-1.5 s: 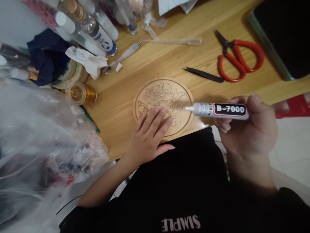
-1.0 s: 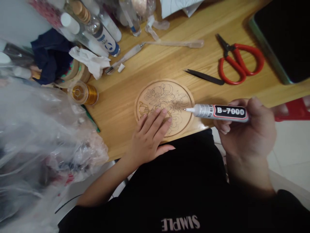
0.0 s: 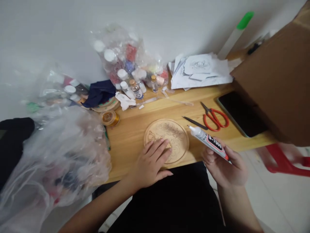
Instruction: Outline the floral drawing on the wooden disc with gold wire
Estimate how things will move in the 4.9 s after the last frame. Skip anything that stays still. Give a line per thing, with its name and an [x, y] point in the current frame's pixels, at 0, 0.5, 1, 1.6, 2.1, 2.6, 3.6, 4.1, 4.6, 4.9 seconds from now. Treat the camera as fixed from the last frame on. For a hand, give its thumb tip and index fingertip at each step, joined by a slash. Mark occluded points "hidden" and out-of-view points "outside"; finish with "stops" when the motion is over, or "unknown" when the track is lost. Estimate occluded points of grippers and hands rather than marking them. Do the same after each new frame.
B-7000 glue tube: [210, 142] [215, 135] [162, 108] [158, 109] [161, 108] stops
black tweezers: [196, 123] [196, 123] [196, 123] [195, 123] [195, 123] [211, 132] [195, 142] [188, 146] [185, 151] [183, 151]
left hand: [173, 174]/[171, 150] [172, 171]/[172, 150] [172, 171]/[171, 151] [171, 170]/[170, 150] stops
right hand: [225, 146]/[213, 141] [214, 156]/[204, 143] [162, 113]/[159, 109] [168, 115]/[163, 110] [193, 125]/[193, 120] [209, 134]/[215, 127] unknown

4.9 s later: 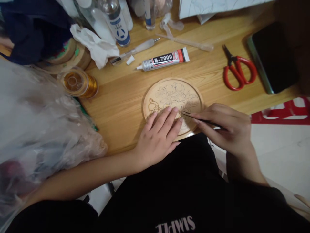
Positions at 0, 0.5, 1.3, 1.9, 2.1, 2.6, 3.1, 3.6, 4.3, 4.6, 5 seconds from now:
black tweezers: [204, 120] [200, 121] [198, 121] [213, 124] [220, 115] [219, 110] [210, 110] [212, 110] [212, 115] stops
right hand: [196, 120]/[189, 118] [194, 122]/[188, 119] [190, 121]/[187, 120] [196, 124]/[195, 119] [200, 118]/[203, 110] [200, 112]/[202, 107] [195, 115]/[193, 111] [196, 115]/[195, 113] [197, 118]/[196, 117] stops

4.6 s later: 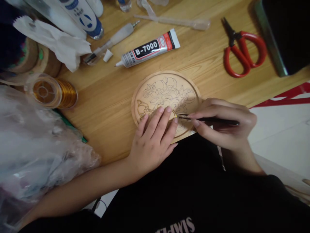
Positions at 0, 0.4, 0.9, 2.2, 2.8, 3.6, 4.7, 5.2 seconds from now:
black tweezers: [209, 120] [208, 119] [210, 114] [207, 115] [209, 114] [206, 117] [214, 112] [200, 124]
right hand: [191, 120]/[189, 121] [191, 121]/[189, 118] [192, 116]/[190, 113] [191, 117]/[189, 114] [192, 116]/[190, 113] [191, 119]/[189, 117] [206, 117]/[199, 103] [198, 131]/[183, 112]

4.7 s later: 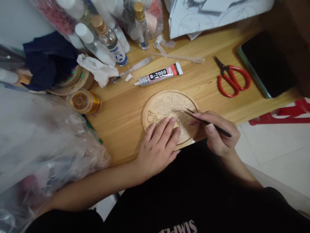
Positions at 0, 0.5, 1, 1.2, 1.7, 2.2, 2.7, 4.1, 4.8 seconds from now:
black tweezers: [208, 123] [198, 131] [197, 127] [197, 128] [197, 127] [197, 128] [196, 127] [204, 121] [196, 126]
right hand: [203, 127]/[196, 115] [197, 137]/[185, 122] [190, 136]/[182, 128] [191, 135]/[182, 127] [191, 137]/[181, 128] [189, 136]/[180, 128] [190, 136]/[180, 128] [197, 131]/[188, 124] [189, 133]/[182, 127]

